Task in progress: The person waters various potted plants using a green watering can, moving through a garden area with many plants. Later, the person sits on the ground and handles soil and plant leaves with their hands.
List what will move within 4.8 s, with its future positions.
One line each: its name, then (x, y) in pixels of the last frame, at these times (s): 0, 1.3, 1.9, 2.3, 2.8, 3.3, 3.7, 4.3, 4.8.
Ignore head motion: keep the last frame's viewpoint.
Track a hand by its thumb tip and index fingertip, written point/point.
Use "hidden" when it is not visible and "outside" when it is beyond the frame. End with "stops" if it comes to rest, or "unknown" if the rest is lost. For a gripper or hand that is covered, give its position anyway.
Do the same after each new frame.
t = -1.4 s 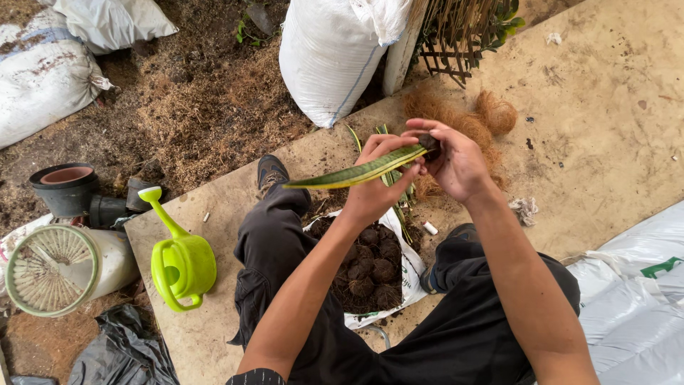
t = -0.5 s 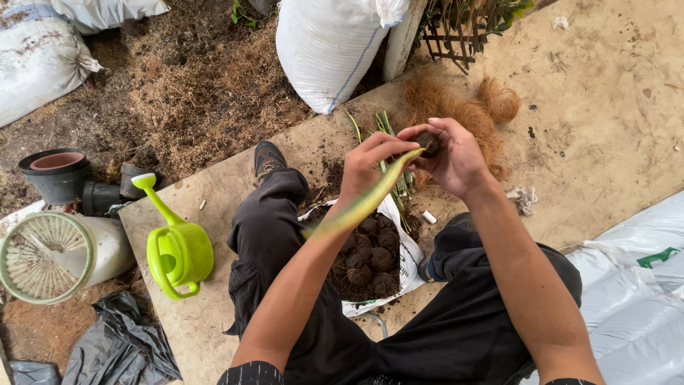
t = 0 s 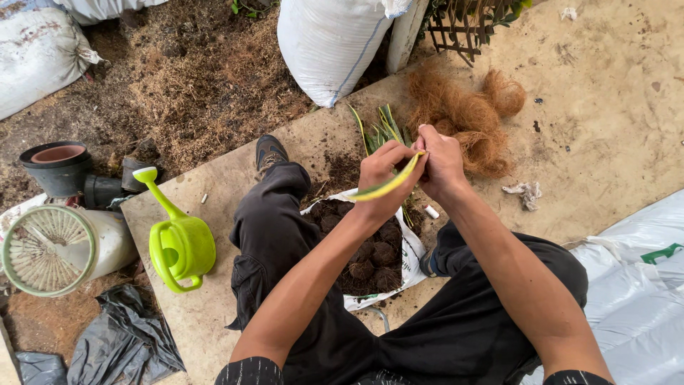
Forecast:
snake plant leaf with soil ball: (398, 180) (356, 133) (424, 191) (382, 159) (391, 190) (405, 180) (385, 131) (367, 121) (373, 117)
left hand: (424, 159)/(419, 155) (395, 130)/(396, 135) (425, 169)/(433, 149) (418, 158)/(415, 138) (423, 165)/(423, 150) (418, 163)/(418, 153) (414, 155)/(414, 148) (399, 140)/(402, 140) (419, 155)/(416, 143)
right hand: (423, 124)/(421, 146) (407, 133)/(399, 117) (424, 123)/(419, 138) (430, 120)/(410, 128) (425, 118)/(415, 138) (411, 120)/(410, 144) (412, 126)/(409, 142) (425, 125)/(405, 128) (424, 118)/(414, 141)

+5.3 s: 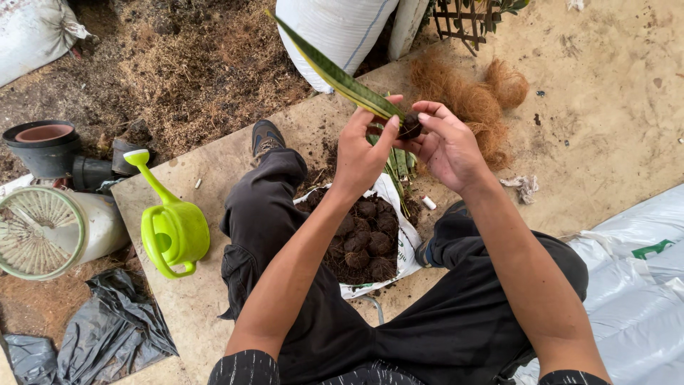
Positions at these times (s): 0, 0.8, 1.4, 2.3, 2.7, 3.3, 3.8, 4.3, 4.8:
snake plant leaf with soil ball: (358, 93) (364, 116) (356, 122) (374, 132) (376, 133) stops
left hand: (401, 124)/(400, 99) (386, 149)/(372, 103) (370, 140)/(358, 112) (388, 142)/(372, 120) (391, 144)/(375, 119) (390, 145)/(374, 124) stops
right hand: (427, 115)/(417, 108) (393, 188)/(395, 192) (341, 242)/(341, 216) (338, 220)/(343, 209) (335, 222)/(339, 211) (351, 231)/(356, 217) (355, 237)/(361, 205) (365, 232)/(375, 218) (364, 228)/(384, 228)

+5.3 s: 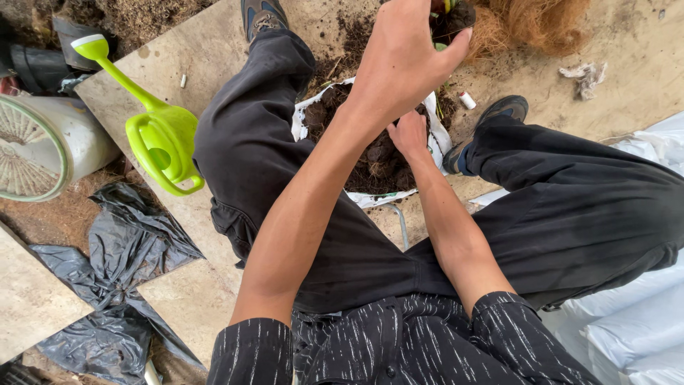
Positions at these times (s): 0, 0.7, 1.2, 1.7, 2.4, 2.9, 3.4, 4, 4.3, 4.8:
snake plant leaf with soil ball: (449, 11) (453, 13) (452, 13) (454, 15) (432, 8) (445, 9) (457, 11) (458, 14) stops
left hand: (469, 32)/outside (470, 34)/outside (469, 33)/outside (470, 35)/outside (451, 26)/outside (462, 29)/outside (473, 31)/outside stops
right hand: (384, 123)/(392, 108) (395, 121)/(406, 123) (393, 124)/(412, 125) (397, 137)/(400, 118) (360, 137)/(359, 120) (362, 120)/(371, 103) (369, 134)/(372, 127) (378, 121)/(386, 113) (387, 138)/(385, 127) (379, 128)/(385, 121)

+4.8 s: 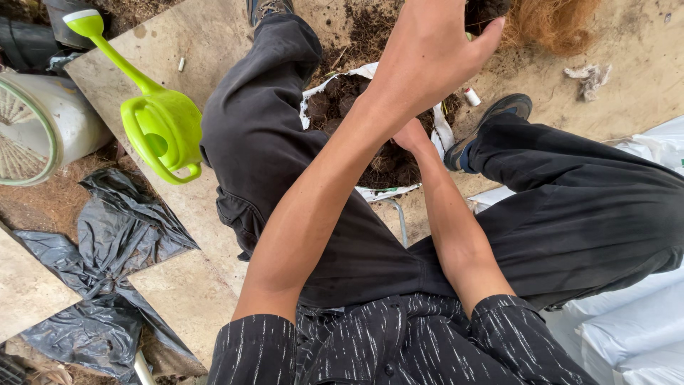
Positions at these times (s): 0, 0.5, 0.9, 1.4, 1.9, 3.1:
right hand: (383, 121)/(389, 115) (388, 127)/(395, 108) (389, 114)/(400, 100) (350, 146)/(360, 121) (393, 120)/(404, 105) (374, 123)/(381, 104)

